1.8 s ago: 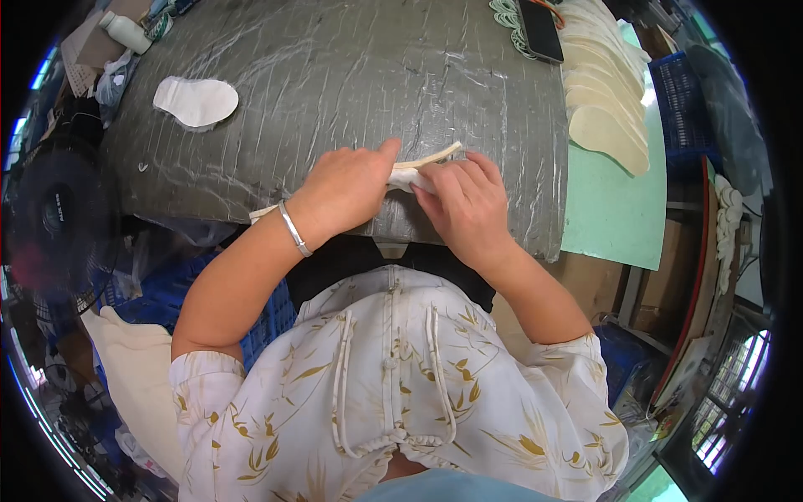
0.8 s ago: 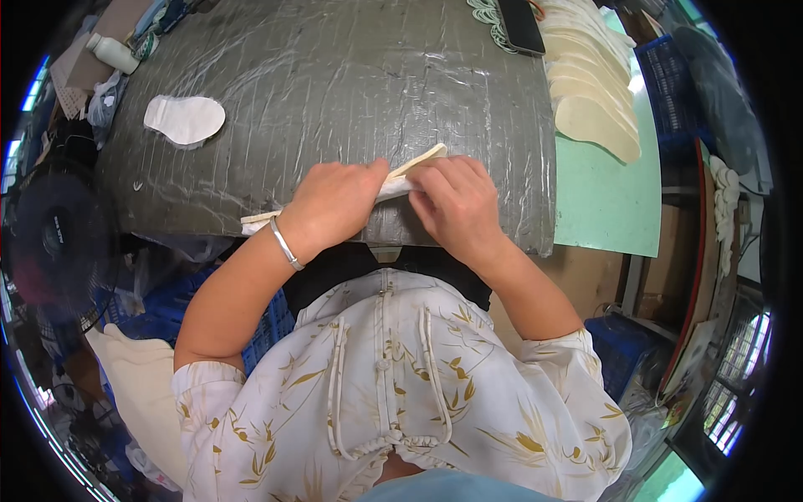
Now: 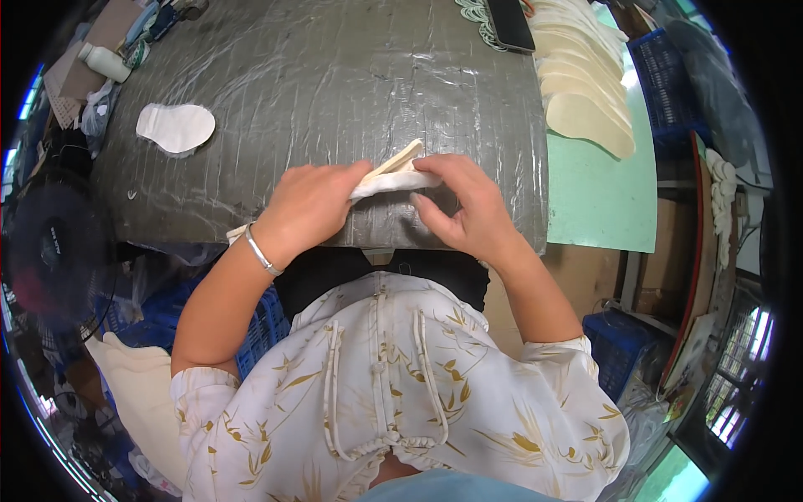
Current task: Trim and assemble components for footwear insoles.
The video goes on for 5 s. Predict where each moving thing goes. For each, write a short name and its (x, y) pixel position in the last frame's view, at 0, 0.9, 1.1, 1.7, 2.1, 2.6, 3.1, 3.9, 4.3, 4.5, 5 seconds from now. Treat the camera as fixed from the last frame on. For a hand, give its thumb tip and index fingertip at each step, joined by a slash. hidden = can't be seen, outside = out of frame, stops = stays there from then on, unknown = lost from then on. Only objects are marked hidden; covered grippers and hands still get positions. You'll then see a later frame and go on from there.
beige insole with white fur lining: (341, 198) (331, 215) (329, 214) (344, 199) (343, 208) (353, 208) (377, 189) (443, 177) (434, 177) (424, 164) (432, 159)
left hand: (347, 191)/(363, 177) (338, 212)/(371, 186) (337, 214)/(372, 188) (369, 202)/(392, 177) (359, 206)/(384, 182) (372, 212)/(410, 190) (410, 219)/(436, 191) (348, 216)/(342, 175) (332, 217)/(327, 196) (320, 193)/(315, 171) (391, 203)/(390, 157)
right hand: (421, 203)/(423, 166) (425, 199)/(429, 191) (423, 199)/(427, 190) (440, 219)/(471, 172) (435, 209)/(440, 192) (452, 207)/(456, 192) (452, 196)/(444, 188) (540, 167)/(540, 144) (535, 172)/(531, 158) (515, 160)/(520, 147) (332, 187)/(339, 135)

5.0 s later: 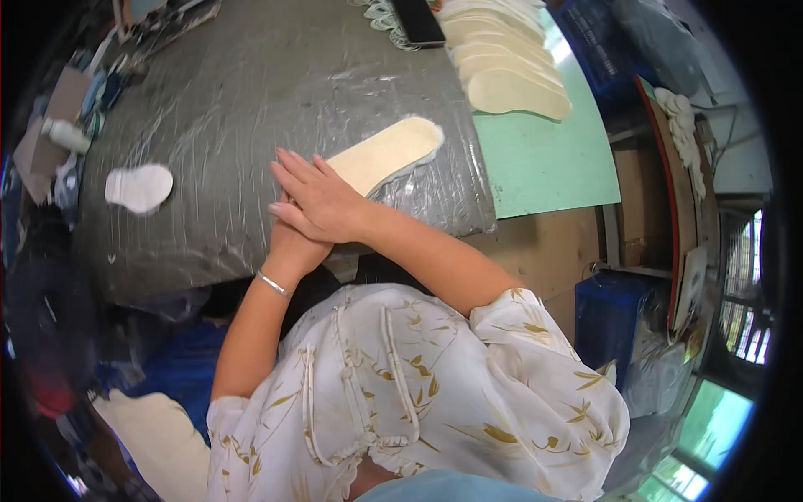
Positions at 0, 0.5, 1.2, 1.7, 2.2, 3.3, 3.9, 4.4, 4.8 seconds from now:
beige insole with white fur lining: (366, 166) (367, 171) (363, 173) (295, 156) (287, 141) (557, 186) (562, 195) (620, 210) (616, 206)
orange and yellow scissors: (433, 5) (433, 5) (433, 5) outside outside (586, 216) (584, 225) (625, 267) (621, 259)
left hand: (339, 216)/(330, 174) (340, 214)/(328, 172) (371, 151)/(371, 145) (278, 131)/(284, 117) (273, 105)/(282, 104) (566, 146)/(572, 145) (576, 160)/(578, 163) (643, 194)/(636, 196) (637, 189)/(632, 189)
right hand: (279, 211)/(277, 164) (360, 148)/(368, 112) (410, 117)/(402, 99) (434, 18)/(431, 13) outside (557, 237)/(577, 219) (558, 242)/(579, 235) (604, 286)/(606, 269) (596, 271)/(608, 258)

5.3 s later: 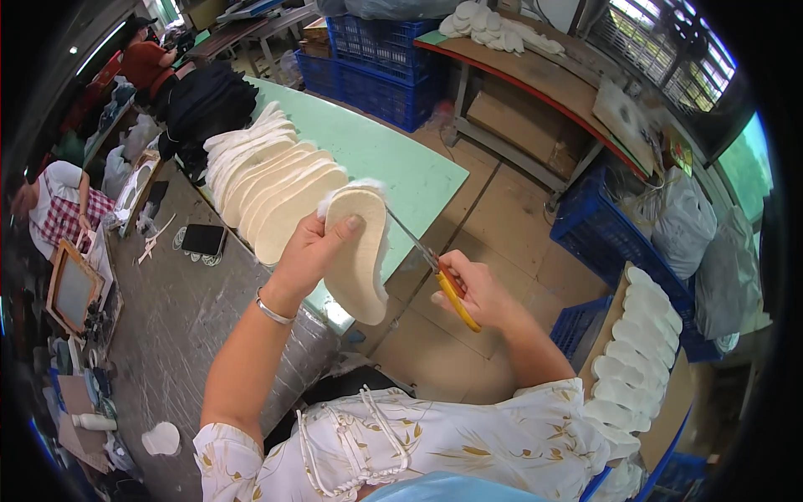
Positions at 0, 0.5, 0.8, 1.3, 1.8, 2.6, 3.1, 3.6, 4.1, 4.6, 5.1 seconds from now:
beige insole with white fur lining: (355, 254) (353, 258) (351, 257) (354, 263) (349, 274) (340, 258) (354, 274) (352, 277) (356, 279) stops
orange and yellow scissors: (437, 266) (434, 266) (430, 266) (428, 265) (435, 266) (460, 274) (435, 267) (447, 269) (449, 271) (448, 275) (452, 281)
left hand: (355, 222)/(368, 215) (354, 225)/(368, 218) (351, 228)/(365, 218) (359, 238)/(370, 230) (362, 244)/(374, 239) (347, 219)/(355, 210) (372, 255)/(382, 245) (380, 264)/(392, 252) (390, 268)/(398, 258) (395, 270)/(402, 262) (392, 276)/(399, 268)
right hand: (432, 298)/(441, 271) (426, 297)/(438, 268) (423, 296)/(434, 270) (418, 294)/(431, 267) (429, 297)/(441, 269) (453, 312)/(458, 277) (429, 309)/(439, 261) (443, 312)/(455, 269) (444, 314)/(457, 262) (444, 319)/(455, 271) (445, 319)/(458, 276)

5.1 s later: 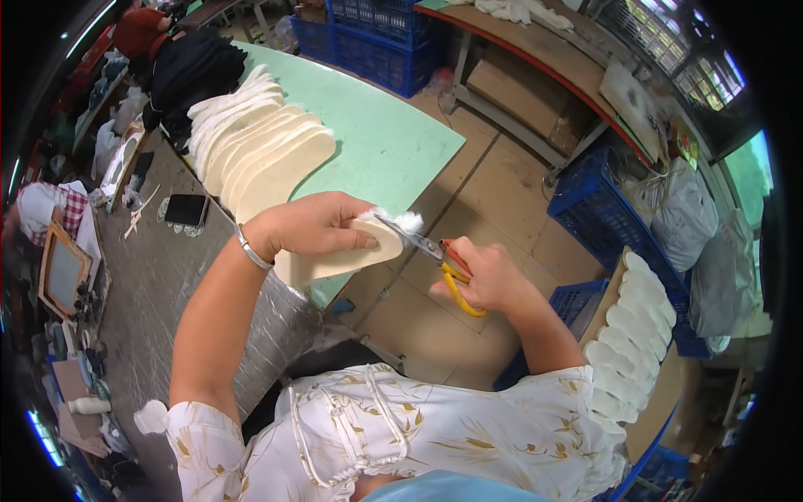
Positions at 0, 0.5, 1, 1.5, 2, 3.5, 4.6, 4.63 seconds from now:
beige insole with white fur lining: (338, 254) (358, 239) (324, 215) (337, 231) (341, 238) (254, 278) stops
orange and yellow scissors: (442, 255) (471, 285) (469, 258) (421, 242) (427, 246) (407, 241) (458, 238) (459, 237)
left hand: (375, 248)/(384, 240) (372, 239)/(378, 229) (319, 217)/(330, 196) (337, 230)/(350, 213) (352, 233)/(364, 223) (286, 226)/(287, 224) (387, 299)/(391, 273) (371, 292)/(373, 264)
right hand: (432, 296)/(448, 249) (469, 293)/(482, 276) (455, 273)/(460, 270) (409, 291)/(433, 237) (418, 287)/(440, 244) (419, 266)/(426, 231) (450, 249)/(457, 239) (449, 249)/(456, 239)

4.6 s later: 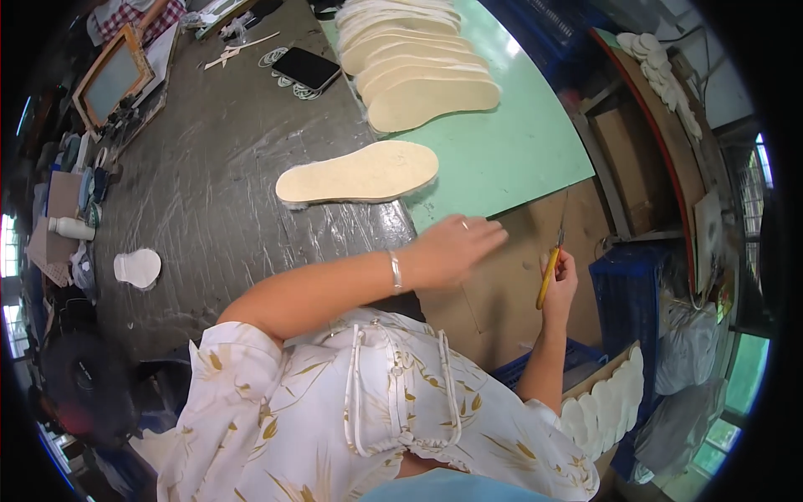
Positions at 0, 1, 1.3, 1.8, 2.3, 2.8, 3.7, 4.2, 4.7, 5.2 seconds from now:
beige insole with white fur lining: (359, 174) (247, 147) (235, 210) (256, 148) (433, 128) (432, 112) (441, 111) stops
orange and yellow scissors: (556, 251) (396, 93) (314, 46) (310, 39) stops
white fur insole layer: (138, 267) (138, 267) (138, 267) (138, 267) (138, 267) (132, 272) (258, 210) (269, 209) stops
left hand: (470, 255)/(489, 231) (230, 144)/(239, 134) (229, 200)/(242, 184) (250, 155)/(274, 147) (300, 204)/(290, 183) (162, 277)/(155, 274) (315, 224)/(297, 204) (210, 237)/(205, 232) (198, 281)/(193, 275) (206, 431)/(188, 436)
right hand: (542, 255)/(550, 251) (411, 118)/(421, 95) (335, 48)/(334, 38) (267, 181)/(259, 130) (467, 113)/(452, 108) (415, 120)/(399, 100) (336, 174)/(342, 181) (346, 170)/(352, 177) (369, 158)/(381, 169) (317, 123)/(325, 120)

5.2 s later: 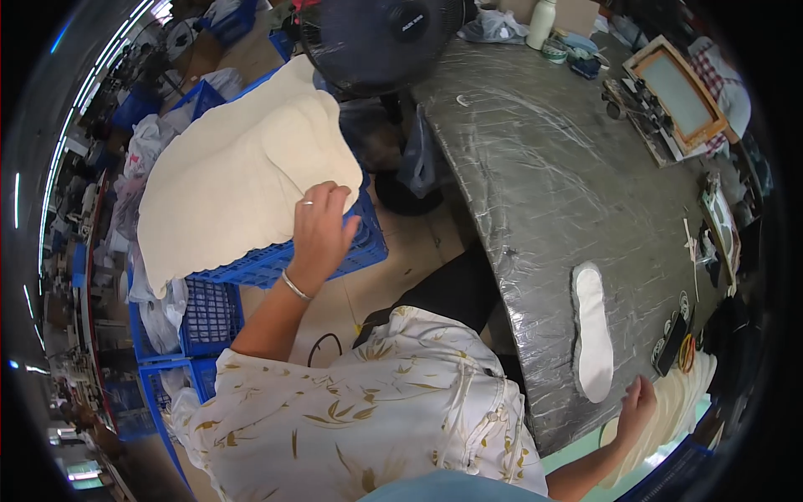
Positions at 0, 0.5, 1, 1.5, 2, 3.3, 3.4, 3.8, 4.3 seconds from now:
plain beige felt insole: (305, 157) (226, 99) (601, 208) (610, 346) (587, 360) (586, 344) stops
left hand: (361, 223)/(355, 196) (190, 93)/(187, 90) (535, 72)/(545, 71) (614, 274)/(616, 265) (574, 288)/(570, 286) (567, 278)/(565, 276) (566, 278)/(563, 276) (563, 277)/(562, 276) (574, 315)/(591, 291)
right hand: (638, 382)/(637, 380) (614, 347)/(615, 343) (614, 321)/(615, 299) (599, 418)/(593, 417) (596, 437)/(588, 440) (606, 424)/(596, 432) stops

